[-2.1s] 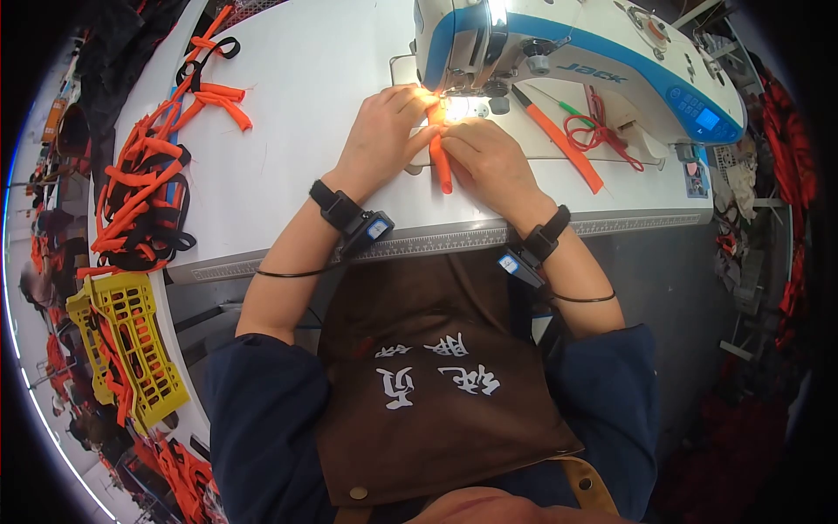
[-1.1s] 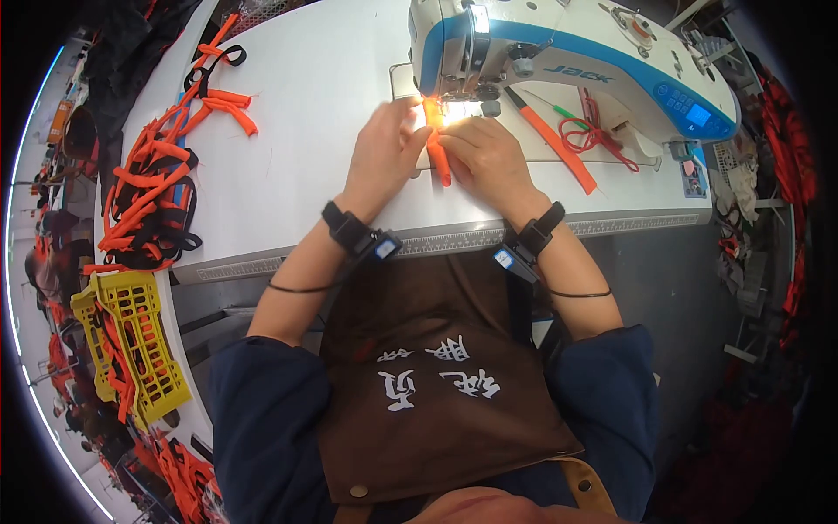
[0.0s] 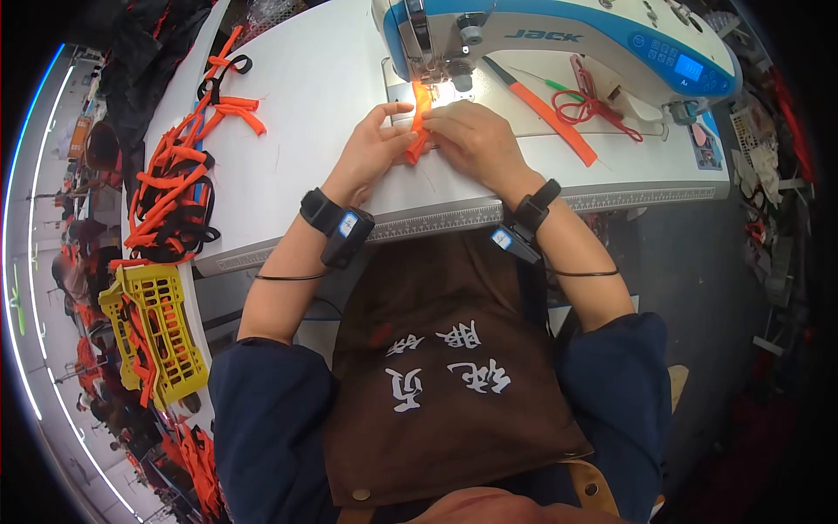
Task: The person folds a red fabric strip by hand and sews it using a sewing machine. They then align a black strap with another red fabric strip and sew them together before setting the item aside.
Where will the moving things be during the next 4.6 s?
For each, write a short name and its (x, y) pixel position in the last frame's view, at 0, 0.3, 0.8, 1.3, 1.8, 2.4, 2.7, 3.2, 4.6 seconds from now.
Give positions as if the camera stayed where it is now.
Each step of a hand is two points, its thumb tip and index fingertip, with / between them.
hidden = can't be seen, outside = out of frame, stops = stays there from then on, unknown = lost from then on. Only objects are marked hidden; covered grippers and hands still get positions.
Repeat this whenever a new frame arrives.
folded orange-red fabric strip: (420, 122) (422, 121) (421, 122) (423, 121) (425, 127) (424, 122) (423, 116) (422, 110) (424, 101)
left hand: (418, 134)/(411, 112) (421, 136)/(414, 115) (418, 140)/(412, 107) (415, 148)/(415, 120) (423, 136)/(423, 105) (424, 130)/(419, 98) (423, 123)/(416, 93) (422, 113)/(412, 88) (427, 118)/(414, 107)
right hand: (438, 134)/(428, 122) (439, 137)/(428, 122) (437, 138)/(429, 123) (439, 148)/(436, 143) (440, 154)/(437, 152) (439, 145)/(436, 142) (438, 139)/(436, 135) (437, 130)/(436, 127) (438, 112)/(444, 108)

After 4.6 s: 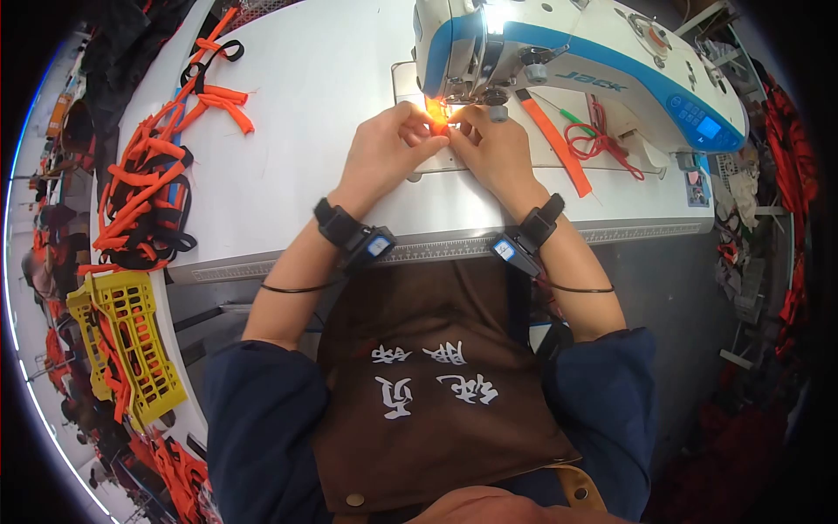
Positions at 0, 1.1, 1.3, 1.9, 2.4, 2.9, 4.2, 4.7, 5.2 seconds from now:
left hand: (440, 138)/(426, 124) (430, 126)/(432, 128) (432, 125)/(435, 130) (431, 130)/(432, 133) (429, 130)/(431, 133) (434, 121)/(426, 126) (435, 119)/(423, 114) (429, 124)/(423, 118) (443, 136)/(438, 125)

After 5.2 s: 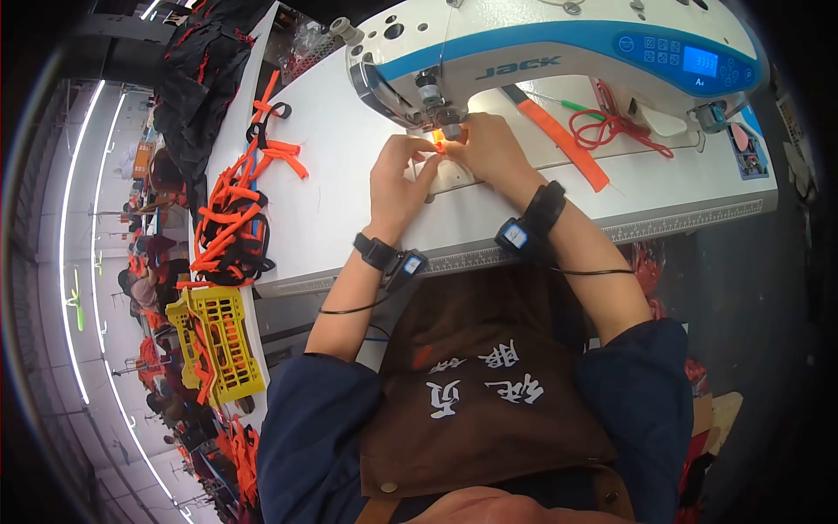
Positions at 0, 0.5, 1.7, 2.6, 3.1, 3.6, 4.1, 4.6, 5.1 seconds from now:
left hand: (442, 159)/(435, 149) (442, 151)/(436, 141) (440, 155)/(428, 149) (431, 152)/(422, 145) (436, 156)/(424, 145) (424, 149)/(418, 144) (429, 150)/(425, 146) stops

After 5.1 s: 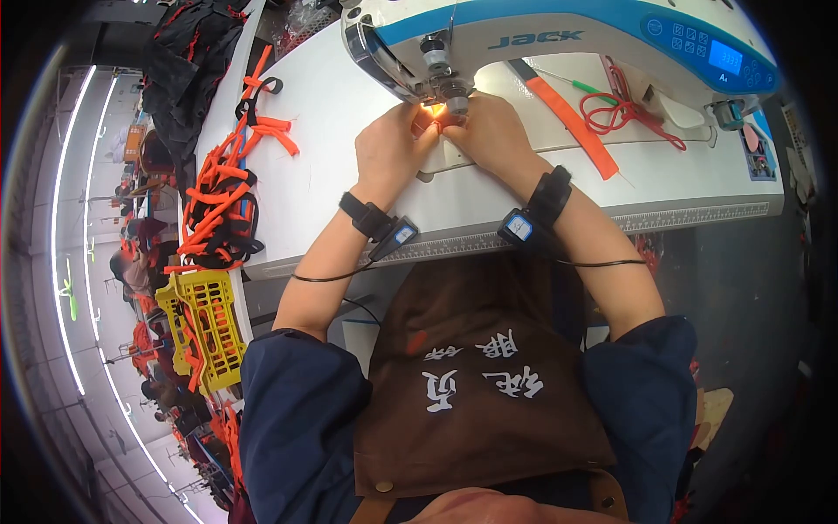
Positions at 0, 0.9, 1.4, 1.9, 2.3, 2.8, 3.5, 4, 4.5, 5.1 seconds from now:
left hand: (433, 130)/(420, 119) (426, 120)/(424, 116) (435, 122)/(429, 118) (434, 125)/(423, 114) (431, 124)/(425, 116) (437, 123)/(427, 113) (427, 130)/(424, 123) (435, 133)/(429, 122) (432, 140)/(436, 132) (429, 137)/(444, 124)
right hand: (443, 130)/(452, 118) (441, 127)/(455, 122) (449, 129)/(471, 126) (445, 125)/(454, 115) (446, 126)/(450, 114) (445, 127)/(454, 116) (448, 128)/(455, 117) (449, 132)/(451, 123) (463, 141)/(458, 133) (466, 139)/(464, 128)

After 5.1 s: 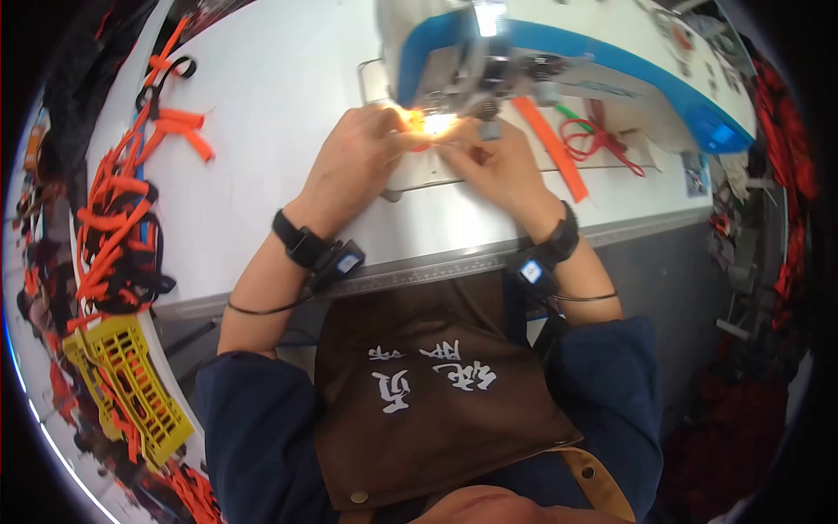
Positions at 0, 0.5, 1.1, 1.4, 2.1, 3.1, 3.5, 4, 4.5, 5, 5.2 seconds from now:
orange-red strip with black end: (551, 143) (551, 143) (497, 158) stops
green-handled awl: (566, 111) (569, 106) (573, 100) (494, 171) (459, 153) (461, 166) (452, 167) (444, 167) (438, 172) (449, 166) (450, 165)
left hand: (401, 149)/(424, 135) (415, 143)/(424, 137) (413, 137)/(420, 139) (415, 142)/(430, 131) stops
right hand: (445, 154)/(443, 141) (569, 108)/(571, 99) (593, 127)/(585, 106) (520, 183)/(506, 165) (481, 168)/(464, 152) (470, 179)/(472, 172) (462, 181)/(461, 170) (451, 181)/(451, 171) (450, 187)/(449, 175) (458, 182)/(457, 171) (458, 182)/(458, 172)

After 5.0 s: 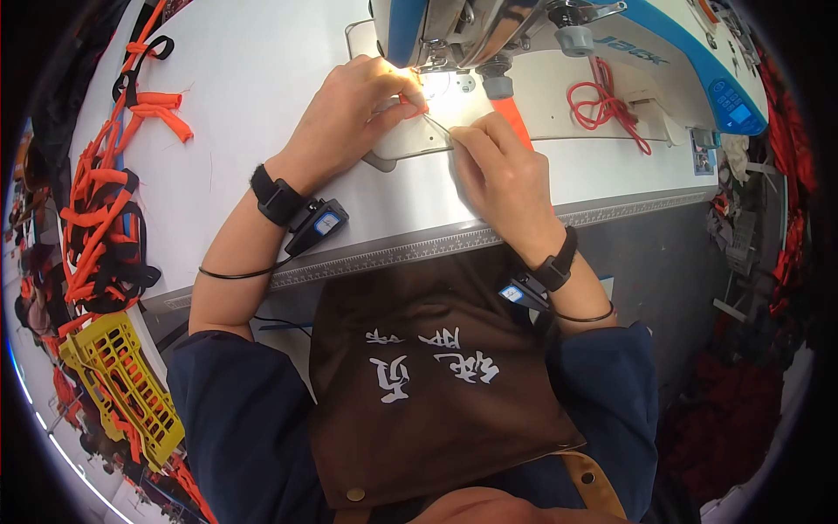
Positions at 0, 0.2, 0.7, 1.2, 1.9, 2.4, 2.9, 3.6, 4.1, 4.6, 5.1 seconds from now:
green-handled awl: (449, 131) (450, 130) (449, 130) (451, 130) (455, 127) (549, 86) hidden hidden hidden (549, 124) (549, 124)
left hand: (410, 110)/(422, 99) (409, 110)/(424, 99) (408, 110)/(422, 98) (413, 107)/(416, 102) (413, 111)/(419, 97) (408, 114)/(421, 103) (379, 133)/(419, 111) (381, 139)/(415, 105) (396, 92)/(388, 98) (411, 93)/(398, 101) (398, 95)/(374, 89)
right hand: (459, 149)/(458, 136) (459, 148)/(459, 137) (459, 145)/(458, 136) (459, 142)/(460, 136) (462, 139)/(463, 133) (545, 97)/(546, 87) (458, 125)/(426, 104) (459, 129)/(422, 102) (450, 126)/(436, 111) (452, 124)/(448, 117) (458, 114)/(453, 110)

